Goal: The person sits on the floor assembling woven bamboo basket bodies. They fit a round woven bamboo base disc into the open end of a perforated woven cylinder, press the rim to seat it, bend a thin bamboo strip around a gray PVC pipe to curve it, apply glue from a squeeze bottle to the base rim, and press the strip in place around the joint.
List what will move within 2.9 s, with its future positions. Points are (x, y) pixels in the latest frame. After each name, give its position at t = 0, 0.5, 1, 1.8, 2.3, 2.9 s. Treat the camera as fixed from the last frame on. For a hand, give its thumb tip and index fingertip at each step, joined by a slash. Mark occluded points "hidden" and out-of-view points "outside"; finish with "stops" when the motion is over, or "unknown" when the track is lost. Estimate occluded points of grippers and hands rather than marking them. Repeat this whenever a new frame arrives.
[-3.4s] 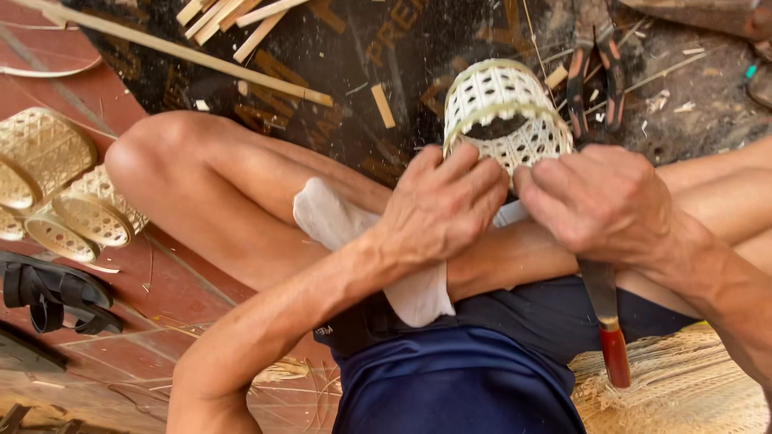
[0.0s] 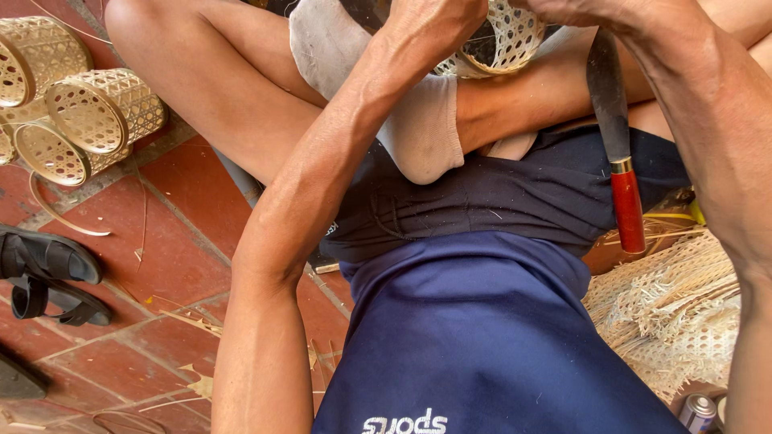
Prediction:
perforated woven bamboo cylinder: hidden (507, 1) outside outside outside outside

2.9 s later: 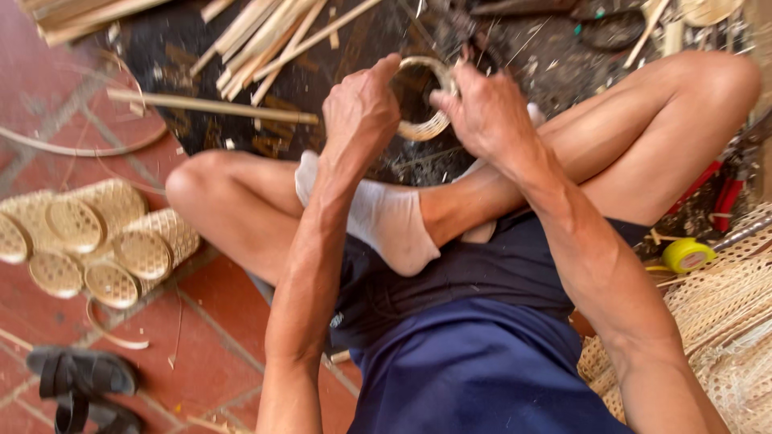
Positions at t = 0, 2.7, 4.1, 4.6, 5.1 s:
perforated woven bamboo cylinder: (420, 99) (420, 79) (411, 79) (417, 82) (418, 84)
left hand: (384, 83)/(398, 55) (291, 83)/(287, 68) (382, 86)/(373, 63) (396, 102)/(379, 70) (397, 105)/(379, 70)

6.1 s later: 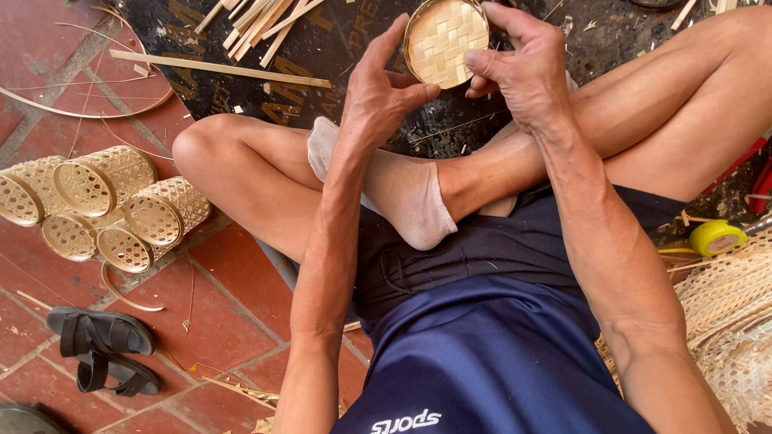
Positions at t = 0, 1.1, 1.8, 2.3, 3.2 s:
perforated woven bamboo cylinder: (446, 43) (468, 43) (468, 54) (441, 45) (466, 46)
round woven bamboo base disc: (448, 43) (475, 42) (473, 53) (450, 46) outside
left hand: (434, 87)/(400, 16) (429, 47)/(426, 20) (431, 36)/(434, 31) (412, 47)/(410, 45) (441, 17)/outside
right hand: (467, 55)/(480, 4) (459, 90)/(480, 49) (485, 61)/(496, 32) (450, 75)/(466, 41) outside

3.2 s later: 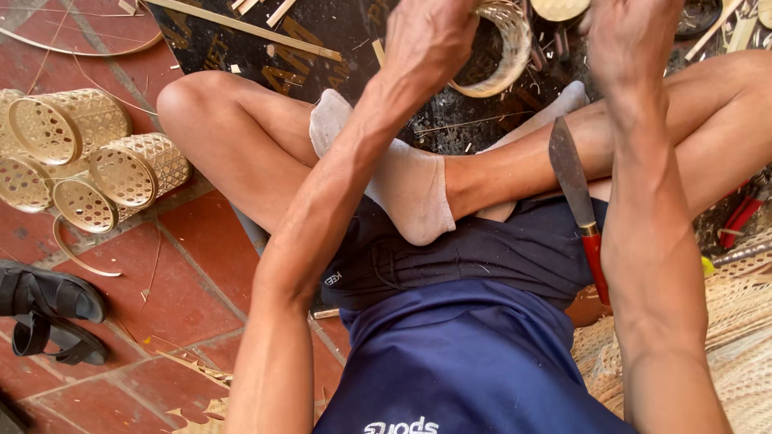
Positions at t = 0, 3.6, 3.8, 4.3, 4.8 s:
perforated woven bamboo cylinder: (489, 48) (465, 54) (473, 65) (480, 71) (504, 74)
round woven bamboo base disc: (560, 6) (611, 3) (619, 21) (609, 15) outside
left hand: (467, 13)/outside (438, 57)/(431, 44) (446, 80)/(448, 73) (459, 109)/(469, 93) (441, 79)/(439, 39)
right hand: outside outside outside/(657, 3) outside/(640, 7) outside

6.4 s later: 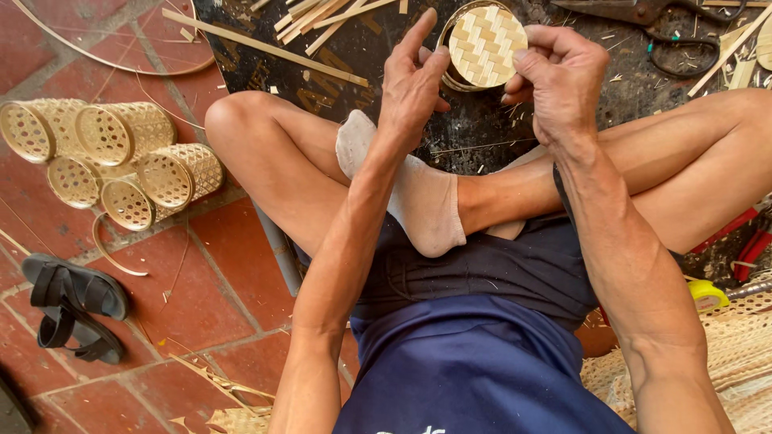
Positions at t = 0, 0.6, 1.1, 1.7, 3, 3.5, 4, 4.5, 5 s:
perforated woven bamboo cylinder: (475, 51) (480, 52) (484, 60) (486, 61) (501, 61) (502, 53) (503, 51) (509, 62) (511, 60)
round woven bamboo base disc: (487, 46) (480, 50) (485, 56) (486, 60) (506, 56) (508, 68) (506, 62) stops
left hand: (444, 55)/(425, 15) (441, 56)/(437, 30) (460, 61)/(453, 34) (467, 61)/(453, 42) (474, 64)/(463, 32) (467, 73)/(469, 58) (471, 70)/(468, 64) (470, 60)/(469, 34) (484, 85)/(474, 31)
right hand: (518, 49)/(518, 35) (507, 59)/(516, 32) (497, 28)/(498, 37) (482, 52)/(497, 37) (523, 23)/(530, 13) (537, 71)/(545, 65) (535, 59)/(546, 36) (553, 55)/(555, 45) (544, 66)/(553, 58)

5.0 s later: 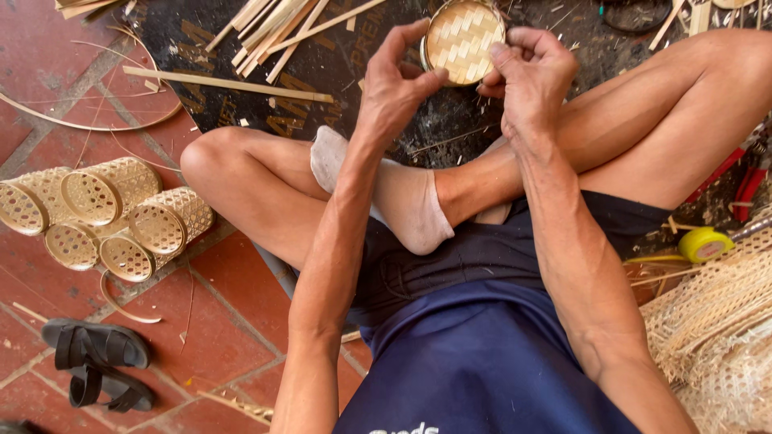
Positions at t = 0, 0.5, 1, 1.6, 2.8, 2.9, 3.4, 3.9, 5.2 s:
perforated woven bamboo cylinder: (464, 42) (464, 41) (463, 42) (463, 42) (414, 212) (411, 219) (410, 220) (430, 215) (440, 82)
round woven bamboo base disc: (464, 41) (465, 40) (465, 39) (464, 39) (437, 209) (434, 218) (414, 222) (426, 214) (440, 82)
left hand: (442, 71)/(423, 21) (452, 66)/(426, 16) (457, 63)/(423, 13) (459, 63)/(428, 25) (420, 276)/(420, 227) (419, 289)/(418, 235) (383, 259)/(398, 194) (392, 244)/(414, 189) (419, 64)/(415, 50)
right hand: (498, 41)/(505, 32) (477, 38)/(486, 21) (464, 54)/(492, 30) (467, 48)/(496, 31) (441, 152)/(433, 129) (434, 163)/(427, 143) (425, 168)/(414, 149) (439, 163)/(422, 142) (430, 56)/(428, 38)

